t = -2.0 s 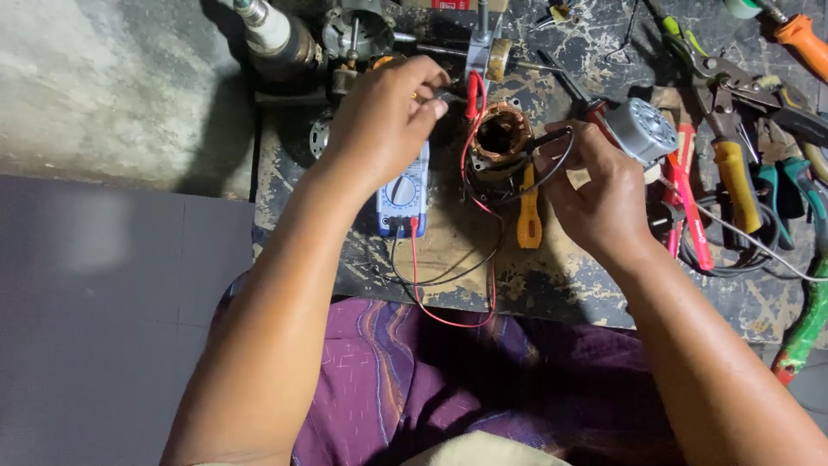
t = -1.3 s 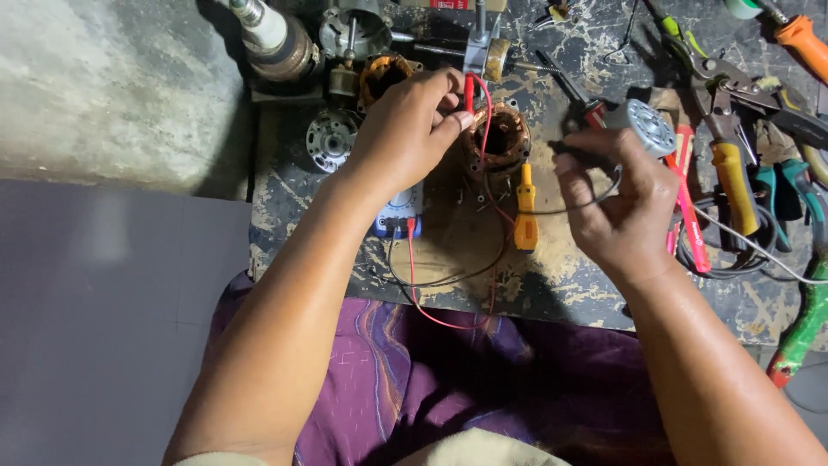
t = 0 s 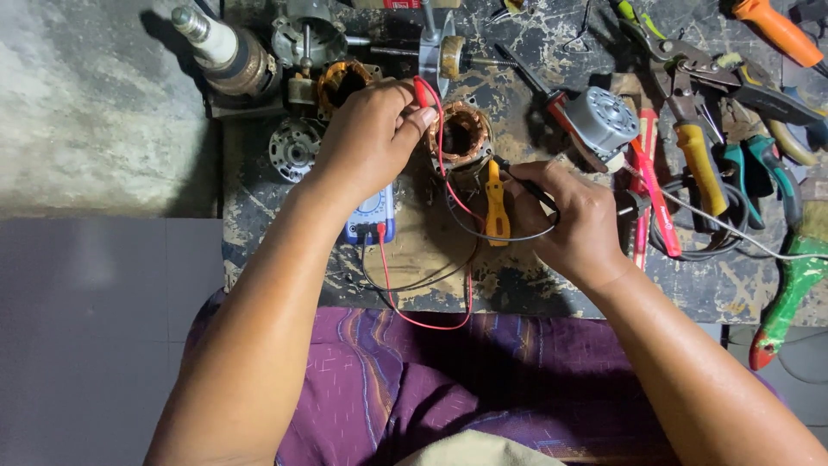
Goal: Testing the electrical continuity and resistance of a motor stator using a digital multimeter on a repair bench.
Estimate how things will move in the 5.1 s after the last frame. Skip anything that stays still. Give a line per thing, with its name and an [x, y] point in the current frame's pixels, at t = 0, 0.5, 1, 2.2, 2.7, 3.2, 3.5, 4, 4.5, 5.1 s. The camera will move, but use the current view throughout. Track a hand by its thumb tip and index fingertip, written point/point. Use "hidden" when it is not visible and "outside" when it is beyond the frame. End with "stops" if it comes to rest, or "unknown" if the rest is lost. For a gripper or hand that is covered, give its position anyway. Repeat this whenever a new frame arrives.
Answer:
red multimeter probe: [423, 93] [421, 97] [438, 113] [442, 125] [443, 125] [443, 121] [439, 122] [438, 126] [444, 122] [439, 92]
black multimeter probe: [530, 189] [532, 186] [552, 153] [642, 128] [658, 123] [590, 155] [515, 201] [497, 250] [523, 243] [502, 227]
copper-wound motor stator: [459, 135] [458, 133] [471, 135] [476, 141] [481, 141] [481, 137] [474, 135] [472, 137] [482, 136] [478, 122]
left hand: [424, 115]/[428, 112] [429, 118]/[421, 123] [438, 135]/[435, 143] [441, 143]/[444, 150] [448, 141]/[447, 147] [450, 144]/[441, 145] [445, 144]/[436, 146] [440, 142]/[434, 148] [448, 144]/[440, 147] [441, 116]/[440, 117]
right hand: [518, 194]/[515, 172] [514, 183]/[510, 165] [545, 159]/[541, 138] [631, 127]/[636, 122] [643, 127]/[653, 117] [555, 144]/[557, 133] [503, 197]/[500, 187] [484, 241]/[479, 233] [509, 218]/[505, 224] [494, 245]/[489, 217]

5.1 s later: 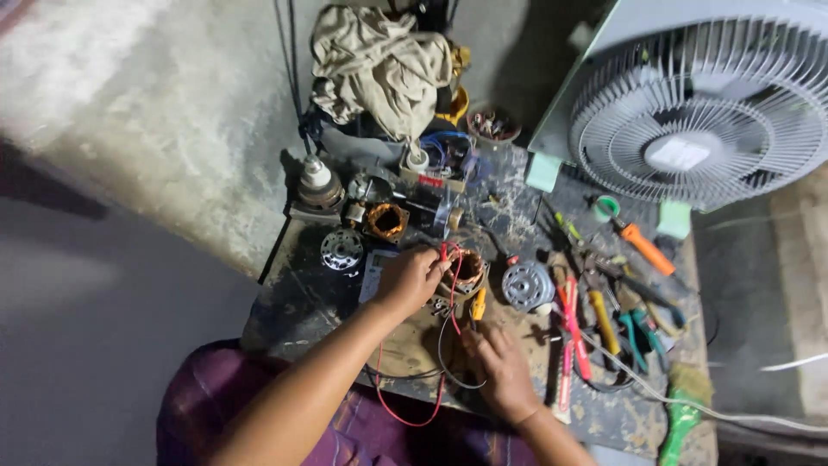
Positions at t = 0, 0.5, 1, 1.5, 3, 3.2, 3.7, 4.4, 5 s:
red multimeter probe: [444, 252] [455, 254] [449, 263] [455, 268] [450, 258] [441, 258] [433, 260] stops
black multimeter probe: [472, 337] hidden hidden hidden [503, 324] [499, 329] stops
left hand: [443, 264]/[441, 266] [450, 268]/[448, 273] [445, 279]/[444, 284] [452, 279]/[449, 281] [454, 269]/[450, 266] [445, 267]/[447, 265] [439, 267]/[441, 266] stops
right hand: [466, 349]/[464, 328] [486, 352]/[485, 332] [484, 367]/[482, 348] [482, 359]/[479, 343] [488, 318]/[489, 306] [485, 318]/[485, 309] stops

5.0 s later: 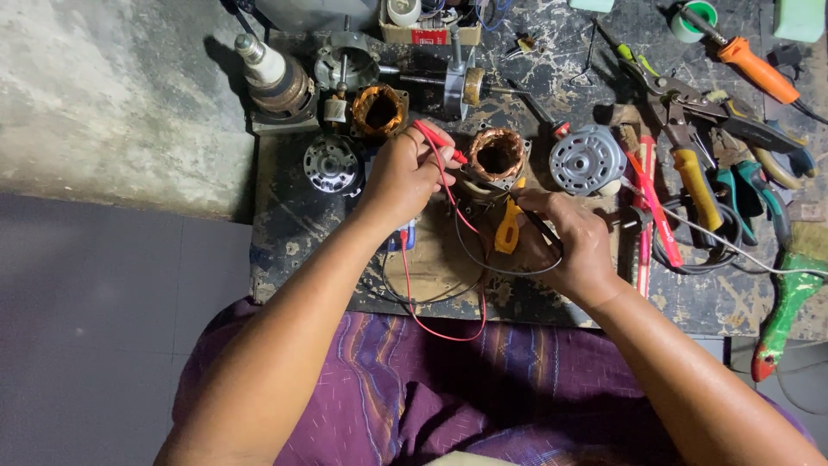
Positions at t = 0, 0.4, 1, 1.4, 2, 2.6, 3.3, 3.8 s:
red multimeter probe: [437, 140] [435, 138] [436, 140] [436, 143] [436, 136] [435, 137] [447, 202] [458, 213]
left hand: [447, 150]/[451, 148] [446, 148]/[449, 147] [447, 151]/[449, 151] [446, 153]/[448, 152] [444, 151]/[446, 150] [443, 152]/[443, 151] [458, 201]/[453, 191] [467, 210]/[460, 201]

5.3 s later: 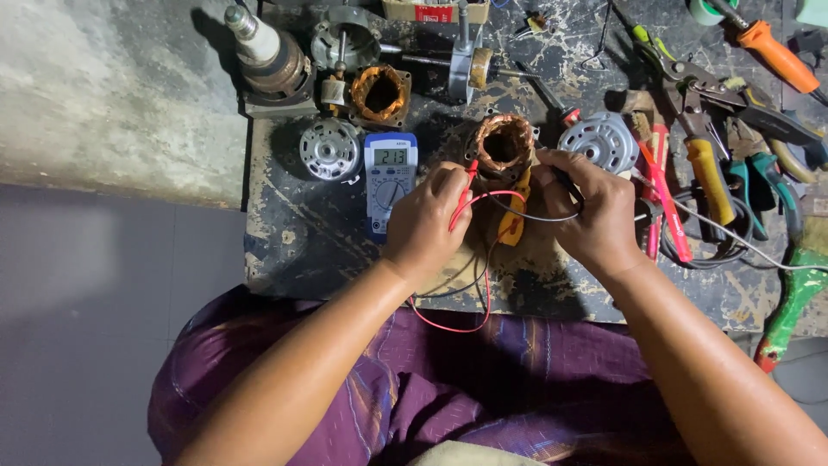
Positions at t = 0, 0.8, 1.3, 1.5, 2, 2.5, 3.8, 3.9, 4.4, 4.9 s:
black multimeter probe: [565, 183] [560, 187] [552, 218] [546, 223] [542, 218] stops
left hand: [468, 201]/[464, 192] [468, 203]/[465, 192] [467, 203]/[465, 191] [466, 203]/[465, 192] [465, 204]/[465, 192] [464, 205]/[465, 191] [461, 202]/[461, 191] [459, 201]/[462, 188] [466, 200]/[469, 192] [464, 184]/[469, 175]
right hand: [547, 175]/[538, 154] [546, 179]/[533, 157] [537, 210]/[525, 198] [534, 216]/[521, 201] [530, 211]/[517, 199] [530, 211]/[515, 196] [529, 210]/[511, 199] [531, 212]/[514, 201] [529, 213]/[513, 200] [529, 213]/[521, 205]

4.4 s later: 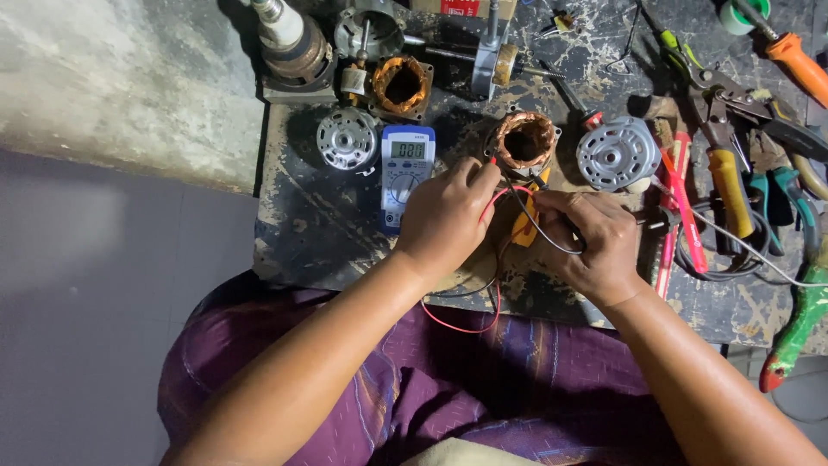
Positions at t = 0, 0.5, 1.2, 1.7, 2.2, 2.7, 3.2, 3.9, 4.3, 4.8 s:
red multimeter probe: [488, 185] [493, 178] [496, 164] [503, 168] [501, 167] [497, 168] [490, 170] [494, 173] [498, 177] [501, 175]
black multimeter probe: [563, 220] [560, 217] [566, 213] [569, 206] [603, 189] [607, 169] [606, 171] [597, 168] [596, 172] [588, 173]
left hand: [484, 194]/[489, 186] [484, 178]/[490, 169] [491, 169]/[491, 159] [495, 169]/[491, 158] [487, 165]/[490, 142] [493, 167]/[489, 152] [497, 174]/[493, 157] [498, 176]/[488, 163] [495, 178]/[490, 162] [496, 169]/[488, 158]
right hand: [549, 210]/[534, 197] [549, 211]/[541, 202] [552, 209]/[542, 197] [551, 202]/[539, 189] [601, 213]/[587, 179] [600, 173]/[592, 152] [587, 163]/[583, 145] [582, 164]/[573, 144] [582, 168]/[570, 148] [583, 173]/[575, 153]

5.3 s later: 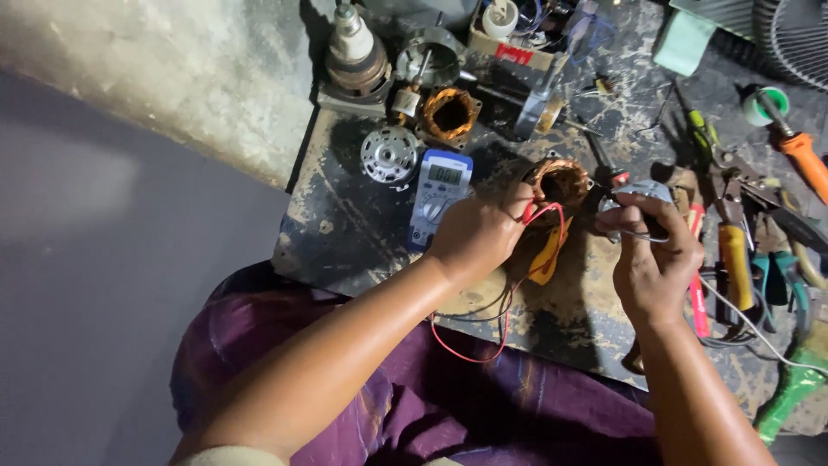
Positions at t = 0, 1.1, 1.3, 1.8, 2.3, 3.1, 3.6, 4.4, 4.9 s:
black multimeter probe: [630, 211] [605, 141] [603, 143] [600, 149] [592, 141] [591, 136] [620, 131] [605, 223] [595, 241]
left hand: [524, 207]/[526, 193] [529, 206]/[528, 192] [529, 202]/[527, 195] [522, 211]/[533, 178] [525, 210]/[537, 172] [522, 209]/[534, 168] [531, 203]/[522, 201] [518, 210]/[523, 185] [518, 209]/[522, 184]
right hand: [628, 207]/[622, 200] [601, 129]/[586, 146] [605, 133]/[592, 149] [602, 142]/[590, 151] [593, 135]/[578, 144] [591, 131]/[582, 139] [622, 121]/[604, 131] [588, 222]/[585, 211] [579, 235]/[581, 223]

